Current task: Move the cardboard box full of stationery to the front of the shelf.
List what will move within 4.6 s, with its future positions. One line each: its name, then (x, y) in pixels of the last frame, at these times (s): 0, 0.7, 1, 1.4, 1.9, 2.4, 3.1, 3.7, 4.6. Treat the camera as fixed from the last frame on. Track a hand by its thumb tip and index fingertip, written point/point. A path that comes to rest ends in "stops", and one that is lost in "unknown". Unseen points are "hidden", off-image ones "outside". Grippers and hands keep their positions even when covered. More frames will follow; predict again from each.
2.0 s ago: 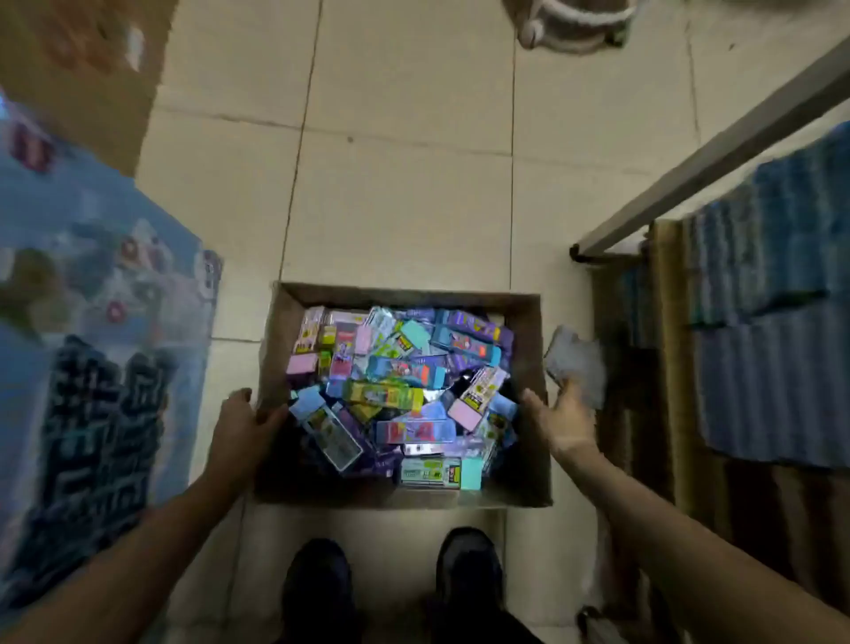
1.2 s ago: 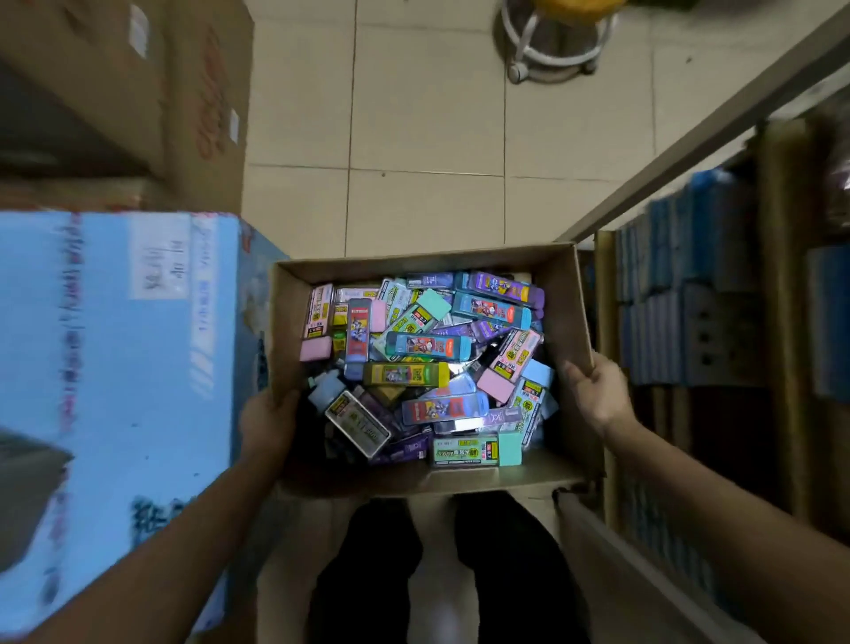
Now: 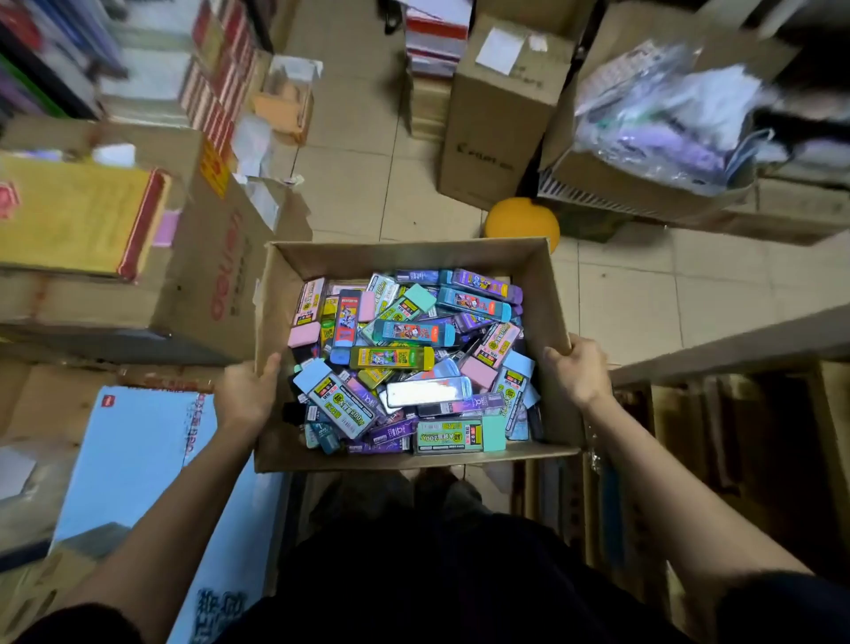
open cardboard box of stationery: (416, 355) (400, 75) outside outside outside outside outside outside outside
left hand: (273, 351)/(267, 378) (280, 58)/(277, 95) outside/(284, 19) outside outside outside outside outside outside
right hand: (546, 348)/(544, 347) (505, 76)/(502, 76) outside outside outside outside outside outside outside

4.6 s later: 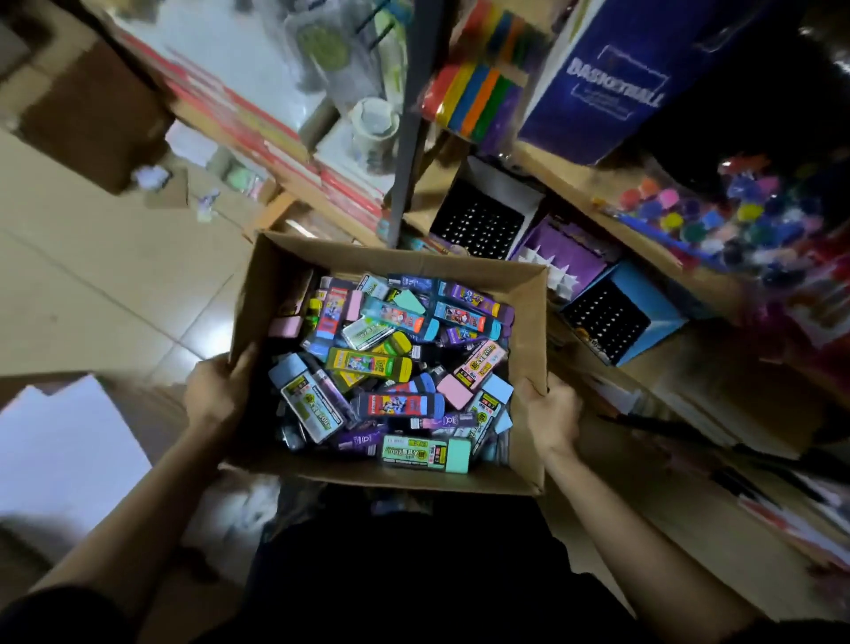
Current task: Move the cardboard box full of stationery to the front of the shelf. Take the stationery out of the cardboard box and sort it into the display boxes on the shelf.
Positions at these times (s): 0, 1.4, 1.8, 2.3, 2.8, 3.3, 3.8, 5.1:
open cardboard box of stationery: (394, 365) (416, 375) (428, 388) (423, 375) stops
dark blue cartoon lead case: (401, 405) (401, 405) (401, 405) (401, 405) (401, 405) (426, 387) (426, 387) (503, 351)
dark blue cartoon lead case: hidden (428, 386) (428, 386) (428, 386) (428, 386) (428, 386) hidden (496, 375)
pair of yellow lead cases: (371, 361) (371, 361) (371, 361) (371, 361) (371, 361) (416, 369) (415, 375) (479, 367)
left hand: (253, 343)/(250, 379) (351, 360)/(352, 371) (363, 371)/(362, 382) (364, 365)/(363, 373) (369, 366)/(358, 362) (411, 376)/(406, 367) (412, 382)/(403, 372) (474, 375)/(477, 357)
right hand: (523, 379)/(520, 377) (476, 372)/(474, 372) (487, 383)/(486, 381) (477, 377)/(477, 379) (479, 372)/(482, 365) (427, 388)/(433, 369) (425, 389)/(430, 380) (505, 361)/(511, 354)

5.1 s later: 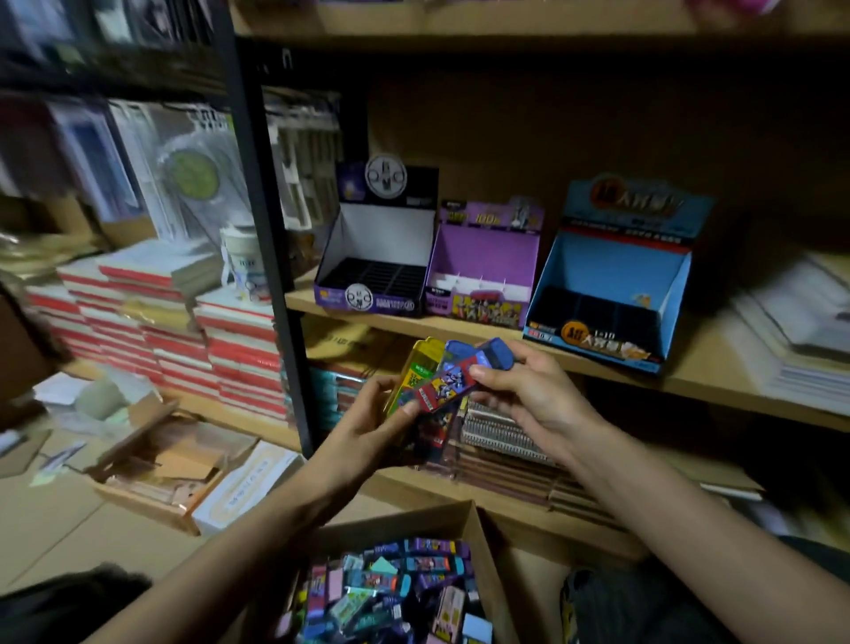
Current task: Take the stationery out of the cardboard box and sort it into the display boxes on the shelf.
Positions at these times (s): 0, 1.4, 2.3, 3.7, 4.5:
dark blue cartoon lead case: (462, 376) (451, 250) stops
dark blue cartoon lead case: (449, 365) (402, 301) (459, 242) (448, 258) (448, 258)
pair of yellow lead cases: (416, 376) (363, 279) (382, 279) (492, 219) (469, 255)
left hand: (414, 405)/(414, 382) (386, 320)/(369, 291) (393, 313)/(391, 291) (449, 251)/(444, 253) (443, 287)/(442, 274)
right hand: (467, 373)/(470, 351) (458, 241)/(460, 239) (451, 239)/(452, 216) (501, 202)/(494, 193) (461, 253)/(464, 225)

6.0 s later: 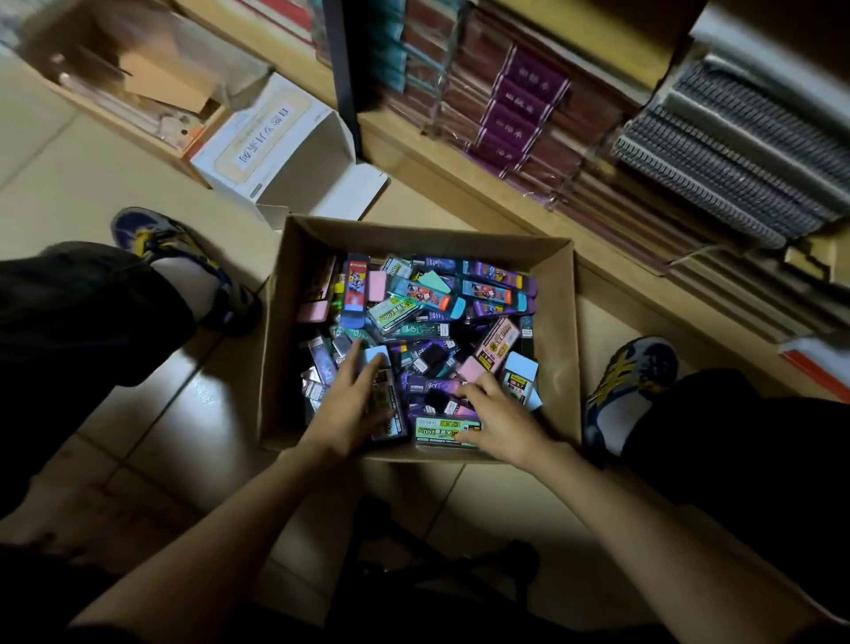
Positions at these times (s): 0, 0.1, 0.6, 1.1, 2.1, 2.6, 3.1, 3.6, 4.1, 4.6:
wide lead case with mint cap: (448, 430) (446, 431) (455, 399) (467, 366) (546, 257) outside hidden hidden outside outside
wide lead case with light blue cap: (384, 393) (381, 385) (368, 360) (360, 351) (471, 232) (583, 45) hidden outside outside outside
slim purple lead case with black cap: hidden hidden hidden hidden hidden (611, 134) outside outside outside outside
left hand: (389, 407)/(376, 346) (390, 396)/(352, 339) (383, 378)/(340, 347) (386, 364)/(373, 357) (530, 257)/(535, 227) (683, 84)/(641, 74) unknown
right hand: (453, 434)/(454, 389) (451, 432)/(456, 393) (454, 407)/(459, 399) (463, 367)/(468, 357) (529, 251)/(524, 240) (848, 71)/outside unknown

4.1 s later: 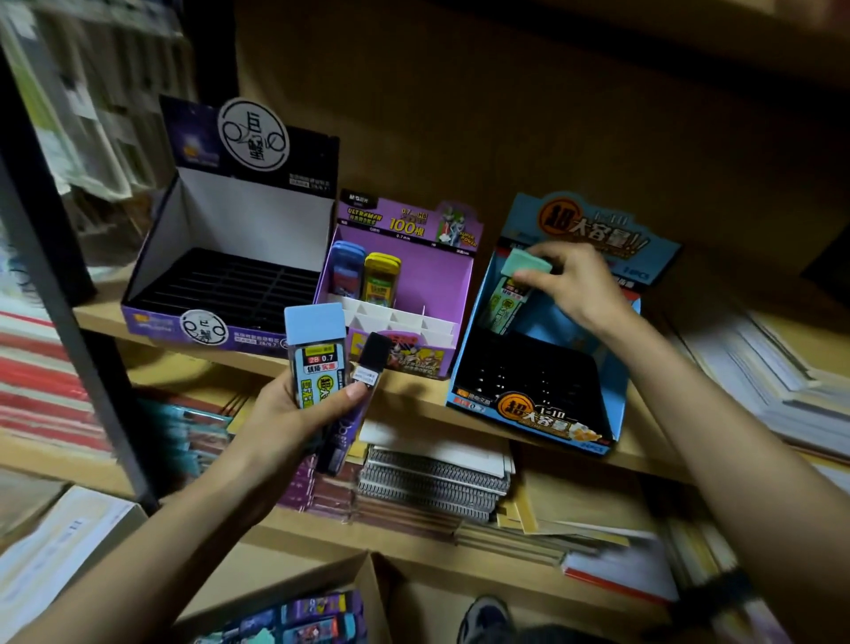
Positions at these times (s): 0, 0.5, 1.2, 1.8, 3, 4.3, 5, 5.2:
wide lead case with light blue cap: (319, 368) (329, 377) (393, 407) (315, 383) (116, 370) (125, 368) stops
slim purple lead case with black cap: (356, 402) (364, 414) (463, 375) (504, 266) (311, 237) stops
slim blue lead case with black cap: (328, 449) (336, 464) hidden hidden hidden (288, 209) (290, 236) (293, 240)
left hand: (359, 396)/(359, 374) (367, 408)/(369, 383) (410, 403)/(427, 413) (328, 371)/(349, 369) (98, 350)/(138, 333) (117, 348)/(154, 341) (111, 343)/(150, 335) (117, 341)/(155, 331)
right hand: (512, 274)/(515, 254) (533, 285)/(529, 261) (487, 330)/(478, 325) (512, 227)/(510, 233) (305, 200)/(306, 182) (273, 176)/(276, 156) (285, 191)/(291, 176) (292, 196)/(294, 189)

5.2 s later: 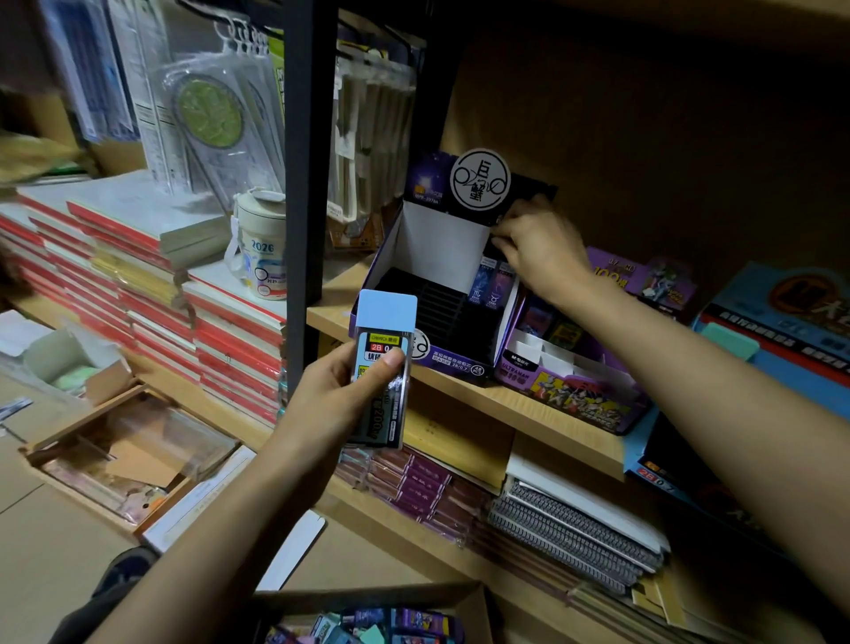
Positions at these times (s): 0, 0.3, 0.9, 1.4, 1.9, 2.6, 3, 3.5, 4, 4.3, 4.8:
wide lead case with light blue cap: (381, 368) (413, 375) (728, 404) (829, 406) (822, 412) (817, 411) (817, 411) hidden hidden hidden hidden
left hand: (395, 352)/(410, 346) (431, 368)/(438, 350) (717, 447)/(695, 395) (728, 500)/(711, 454) (722, 498)/(704, 462) (640, 535)/(632, 508) outside outside outside outside outside
right hand: (498, 234)/(495, 227) (518, 242)/(504, 231) (777, 398)/(828, 384) outside outside (820, 493)/(806, 460) outside outside outside outside outside

